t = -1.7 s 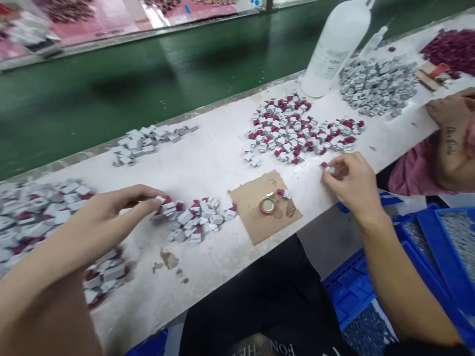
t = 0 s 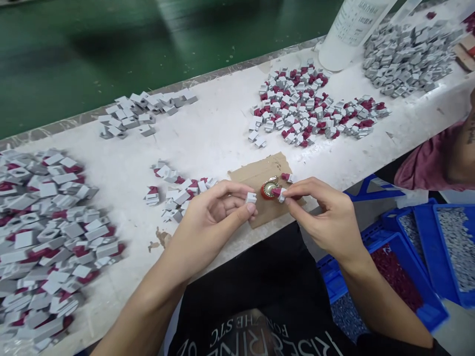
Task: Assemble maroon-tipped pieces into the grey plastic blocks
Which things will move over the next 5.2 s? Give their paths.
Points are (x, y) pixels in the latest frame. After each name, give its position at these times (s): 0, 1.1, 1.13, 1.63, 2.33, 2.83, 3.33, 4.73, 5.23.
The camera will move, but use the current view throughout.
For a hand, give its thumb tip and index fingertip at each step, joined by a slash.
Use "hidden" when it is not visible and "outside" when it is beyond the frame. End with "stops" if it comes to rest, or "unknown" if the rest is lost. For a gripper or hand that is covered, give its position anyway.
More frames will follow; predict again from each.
grey plastic block: (251, 198) (281, 189) (282, 190) (257, 202) hidden hidden hidden hidden hidden
maroon-tipped piece: (280, 194) (296, 191) (296, 192) (269, 205) hidden hidden hidden hidden hidden
grey plastic block: (147, 130) (147, 130) (147, 130) (147, 130) (146, 126) (145, 125) (219, 167) (280, 186) (279, 194)
maroon-tipped piece: hidden hidden hidden hidden (319, 155) (311, 162) (309, 168) (299, 186) (289, 197)
left hand: (260, 203)/(255, 196) (304, 196)/(290, 185) (304, 198)/(291, 186) (280, 212)/(277, 203) (158, 160)/(150, 156) (165, 128)/(146, 133) (224, 176)/(220, 171) (291, 193)/(287, 183) (291, 201)/(292, 193)
right hand: (290, 197)/(282, 198) (297, 196)/(304, 189) (296, 196)/(302, 190) (289, 201)/(289, 194) (321, 159)/(317, 157) (321, 168)/(320, 166) (315, 174)/(308, 174) (301, 190)/(305, 186) (292, 199)/(293, 197)

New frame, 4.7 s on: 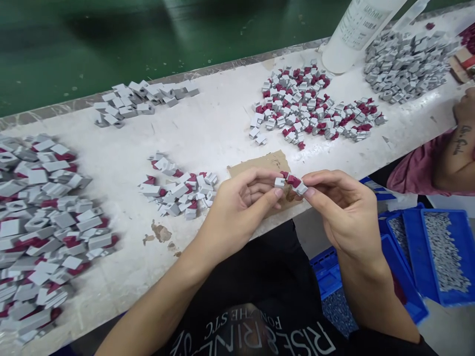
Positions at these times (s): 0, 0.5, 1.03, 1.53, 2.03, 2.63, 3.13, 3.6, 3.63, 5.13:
grey plastic block: (280, 182) (279, 190) (100, 171) hidden hidden hidden hidden hidden hidden hidden
maroon-tipped piece: (298, 184) (288, 194) (130, 172) hidden hidden hidden hidden hidden hidden hidden
grey plastic block: hidden hidden hidden hidden hidden (121, 132) (182, 159) (238, 217) (238, 217) (278, 189)
maroon-tipped piece: hidden hidden hidden (306, 161) (314, 174) (315, 179) (310, 176) (296, 186) (292, 188) (294, 193)
left hand: (290, 190)/(287, 180) (290, 198)/(291, 190) (121, 177)/(118, 172) (155, 170)/(148, 169) (127, 140)/(102, 119) (152, 139)/(133, 139) (188, 165)/(184, 154) (241, 219)/(243, 217) (241, 220)/(243, 217) (291, 197)/(287, 189)
right hand: (300, 188)/(304, 183) (290, 196)/(292, 194) (298, 141)/(298, 136) (296, 161)/(299, 158) (306, 176)/(304, 172) (312, 182)/(309, 178) (316, 178)/(311, 176) (306, 188)/(300, 187) (303, 190)/(296, 188) (299, 193)/(298, 191)

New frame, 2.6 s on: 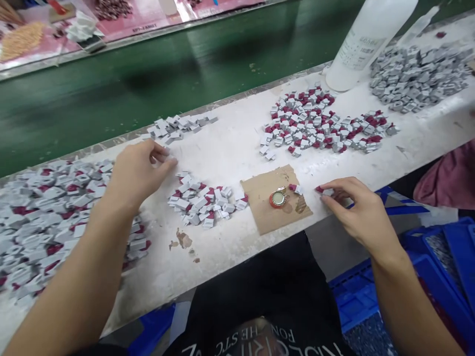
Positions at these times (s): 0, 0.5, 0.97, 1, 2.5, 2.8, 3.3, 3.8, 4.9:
grey plastic block: (161, 156) (205, 176) (251, 226) (251, 227) (286, 201) (285, 211) (196, 184) hidden hidden
maroon-tipped piece: (325, 191) (320, 188) (305, 199) (301, 200) (301, 205) (295, 212) (205, 184) hidden hidden
grey plastic block: hidden (167, 151) (167, 151) (167, 151) (167, 151) (167, 151) (167, 151) hidden (242, 212)
maroon-tipped piece: hidden hidden hidden hidden hidden hidden hidden (306, 162) (319, 176)
left hand: (182, 160)/(169, 161) (210, 181)/(207, 173) (254, 229)/(256, 227) (254, 230)/(256, 227) (298, 209)/(295, 201) (295, 217)/(295, 211) (205, 184)/(205, 184) (165, 152)/(158, 149) (247, 219)/(240, 213)
right hand: (323, 194)/(319, 189) (326, 190)/(322, 188) (315, 201)/(308, 199) (311, 202)/(304, 201) (307, 205)/(305, 204) (298, 211)/(295, 211) (303, 156)/(300, 147) (312, 168)/(302, 162) (323, 179)/(319, 173)

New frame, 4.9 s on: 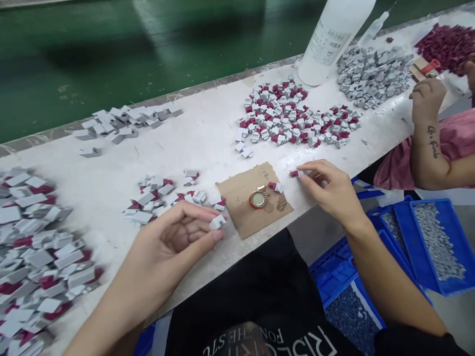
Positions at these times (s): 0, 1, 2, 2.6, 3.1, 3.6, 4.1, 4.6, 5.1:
grey plastic block: (217, 222) (243, 214) (266, 203) (267, 206) hidden hidden hidden hidden hidden
maroon-tipped piece: (297, 173) (269, 203) (286, 201) (279, 207) hidden hidden hidden hidden hidden
maroon-tipped piece: hidden hidden hidden hidden hidden (315, 160) (294, 182) (295, 181) (306, 179)
left hand: (224, 229)/(215, 223) (254, 219)/(249, 212) (280, 209)/(273, 198) (281, 212)/(278, 204) unknown
right hand: (301, 176)/(297, 170) (275, 205)/(271, 203) (290, 201)/(291, 200) (284, 207)/(284, 205) (295, 165)/(292, 160) (304, 161)/(313, 159) (291, 185)/(290, 182) (293, 183)/(298, 175) (306, 183)/(301, 177)

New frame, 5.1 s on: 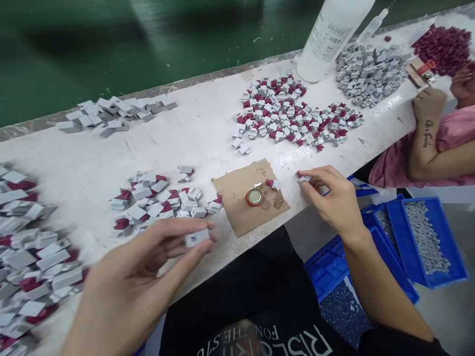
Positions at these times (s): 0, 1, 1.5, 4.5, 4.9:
grey plastic block: hidden (243, 225) (246, 213) hidden hidden
maroon-tipped piece: (304, 177) (265, 201) (269, 201) hidden hidden
maroon-tipped piece: hidden hidden hidden (293, 183) (281, 197)
right hand: (303, 181)/(298, 175) (269, 203)/(265, 200) (274, 203)/(271, 200) (295, 188)/(294, 186) (290, 202)/(285, 202)

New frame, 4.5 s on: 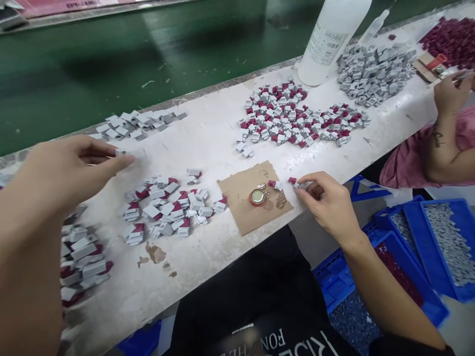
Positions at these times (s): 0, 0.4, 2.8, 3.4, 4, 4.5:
maroon-tipped piece: (295, 183) (282, 196) hidden hidden hidden hidden
grey plastic block: hidden hidden hidden (91, 142) (192, 214) (227, 236)
maroon-tipped piece: hidden hidden (296, 141) (297, 174) (292, 172) (298, 172)
right hand: (297, 188)/(296, 186) (291, 201)/(286, 201) (296, 145)/(295, 138) (289, 174)/(301, 176) (293, 179)/(296, 179) (304, 177)/(301, 180)

